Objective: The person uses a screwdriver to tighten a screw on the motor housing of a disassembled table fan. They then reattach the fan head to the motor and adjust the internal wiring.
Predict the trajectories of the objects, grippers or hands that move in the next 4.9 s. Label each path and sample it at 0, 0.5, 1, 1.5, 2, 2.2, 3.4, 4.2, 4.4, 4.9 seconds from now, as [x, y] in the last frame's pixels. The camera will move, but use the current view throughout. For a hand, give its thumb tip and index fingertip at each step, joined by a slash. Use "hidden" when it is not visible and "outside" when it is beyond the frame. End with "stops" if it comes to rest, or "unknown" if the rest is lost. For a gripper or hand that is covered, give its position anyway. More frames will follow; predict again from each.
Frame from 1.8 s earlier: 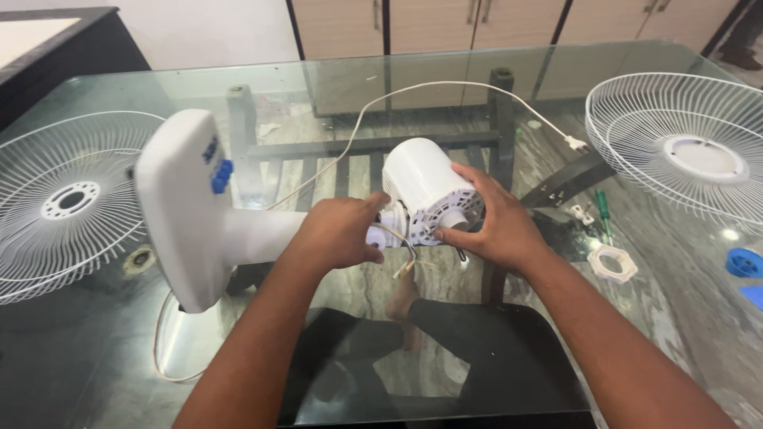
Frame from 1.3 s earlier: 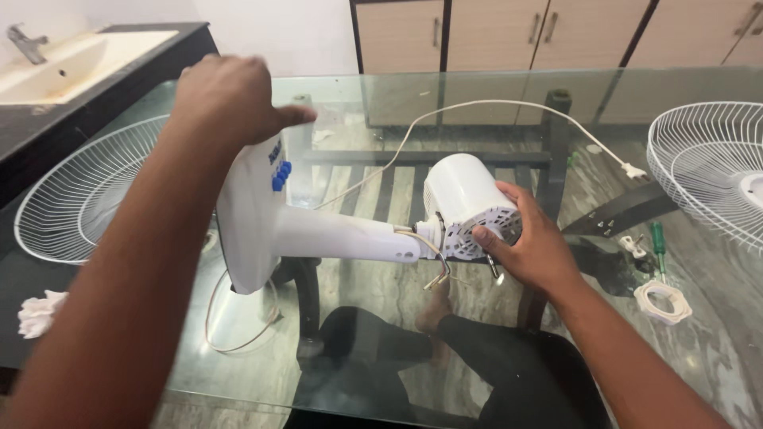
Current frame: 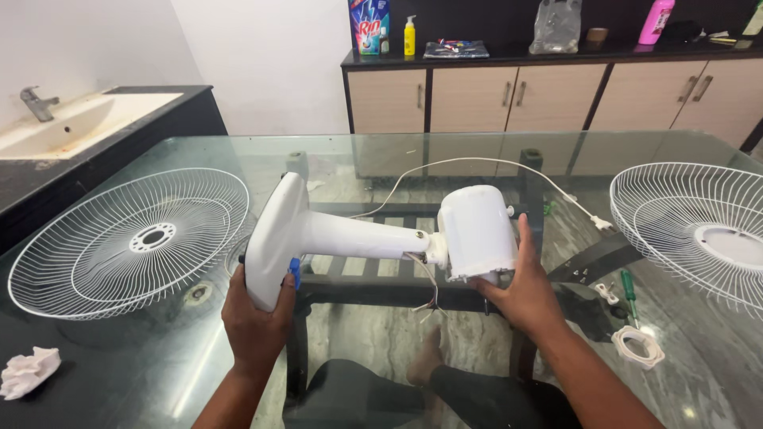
white fan motor housing: [477, 232] [473, 229] [474, 230] [478, 241] [477, 256] stops
left hand: [291, 275]/[251, 257] [297, 287]/[232, 257] [410, 243]/[412, 249] [407, 232]/[412, 235] [407, 231]/[413, 234] [406, 232]/[413, 239] [414, 236]/[419, 240] [412, 235]/[419, 234] [413, 235]/[419, 235] [415, 237]/[424, 241]
right hand: [472, 282]/[526, 215] [474, 280]/[512, 215] [478, 274]/[513, 216] [483, 274]/[515, 226] [435, 239]/[433, 223] [424, 241]/[424, 229] [429, 236]/[434, 227] stops

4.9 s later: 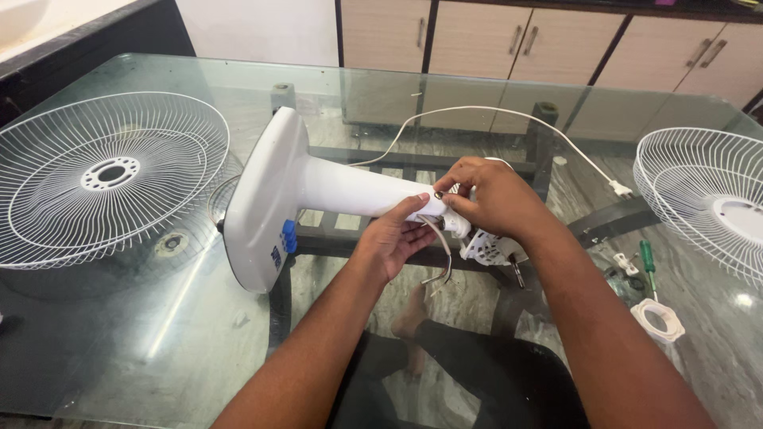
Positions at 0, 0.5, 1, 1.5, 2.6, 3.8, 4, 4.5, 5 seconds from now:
small metal bolt: [438, 194] [437, 196] [443, 204] hidden hidden [450, 197] [462, 171] [567, 185] [655, 196]
left hand: [422, 199]/[428, 203] [421, 202]/[430, 204] [428, 207]/[433, 204] stops
right hand: [447, 201]/[440, 191] [443, 204]/[443, 195] [443, 212]/[453, 198] [440, 210]/[447, 191] [444, 213]/[456, 202] [454, 194]/[453, 188] [460, 173]/[466, 172] [610, 193]/[622, 196] [630, 199]/[635, 185]

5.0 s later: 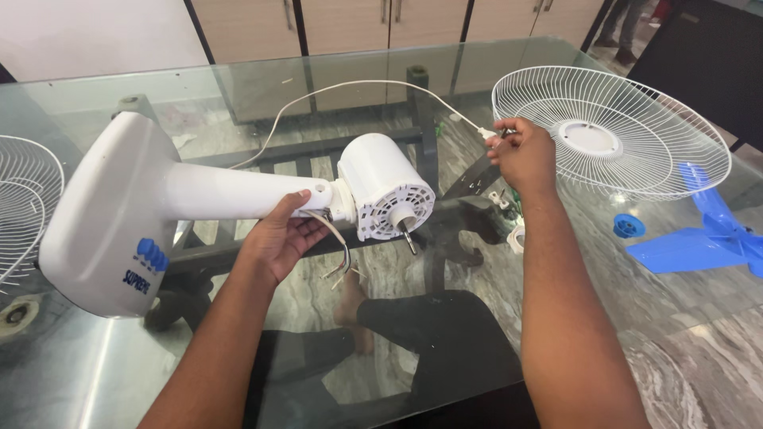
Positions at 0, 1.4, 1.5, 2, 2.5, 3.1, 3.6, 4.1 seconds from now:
white fan base with stand and blue buttons: [161, 200] [156, 201] [157, 201] [152, 209] [138, 219] stops
small metal bolt: [504, 133] [480, 181] [481, 182] [478, 183] [482, 186] hidden hidden hidden
left hand: [305, 195]/[314, 196] [301, 192]/[311, 194] [301, 192]/[310, 194] [292, 192]/[301, 195] [281, 190]/[287, 192] [282, 191]/[288, 196] stops
right hand: [490, 140]/[492, 127] [483, 175]/[485, 164] [483, 175]/[486, 163] [483, 174]/[489, 159] [497, 152]/[498, 143] [437, 157]/[440, 149] [414, 168]/[415, 161] [412, 169]/[412, 163]

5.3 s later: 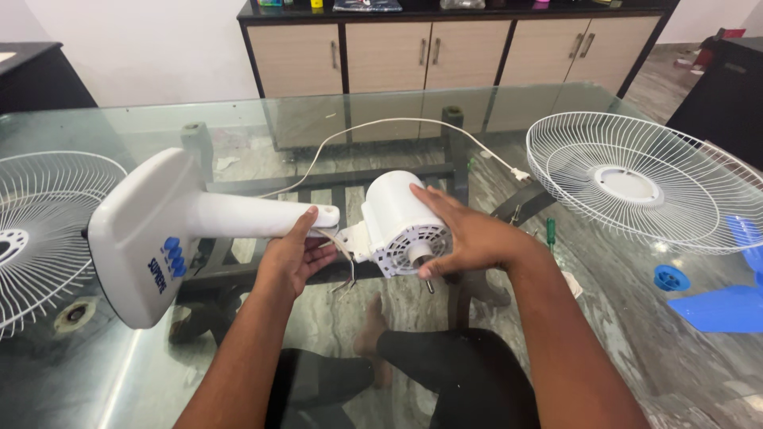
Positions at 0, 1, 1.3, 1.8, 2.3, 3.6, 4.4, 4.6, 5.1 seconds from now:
white fan base with stand and blue buttons: [185, 222] [190, 220] [196, 218] [204, 215] [212, 217] [210, 216] [212, 213] [216, 219] [218, 221]
white fan motor housing: [404, 222] [386, 213] [384, 202] [403, 197] [443, 189] [436, 167] [463, 154] stops
left hand: [312, 213]/[317, 224] [328, 228]/[332, 234] [332, 231]/[335, 243] [345, 241]/[354, 253] [353, 255]/[346, 278] [358, 264]/[349, 284] [365, 257]/[351, 280] [354, 249]/[341, 262] [267, 190]/[260, 186]
right hand: [427, 281]/[417, 187] [409, 249]/[402, 175] [402, 217]/[400, 178] [436, 180]/[430, 168] [469, 157]/[465, 163] [435, 119]/[443, 114] [410, 182]/[421, 163] [348, 241]/[361, 196] [372, 258]/[354, 218]

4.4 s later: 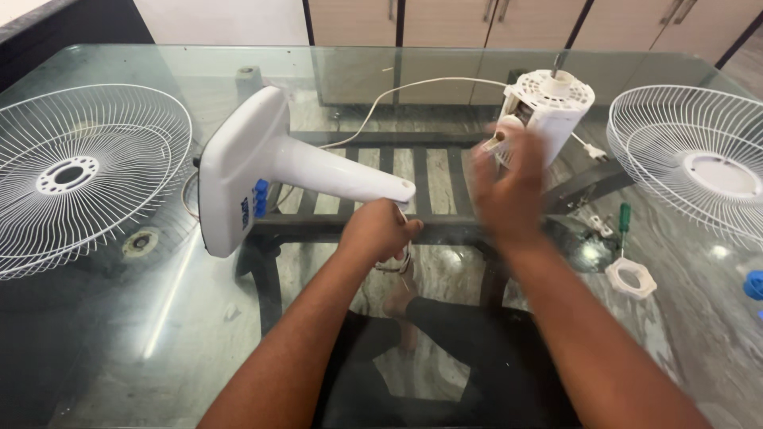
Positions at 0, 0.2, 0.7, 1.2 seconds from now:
white fan base with stand and blue buttons: [272, 163] [275, 169] [278, 172] [317, 168]
left hand: [418, 226]/[401, 247] [408, 217]/[392, 229] [338, 143]/[332, 139] [264, 133]/[249, 131]
right hand: [482, 152]/[497, 132] [406, 207]/[426, 161] [425, 228]/[411, 185] [458, 191]/[471, 166]

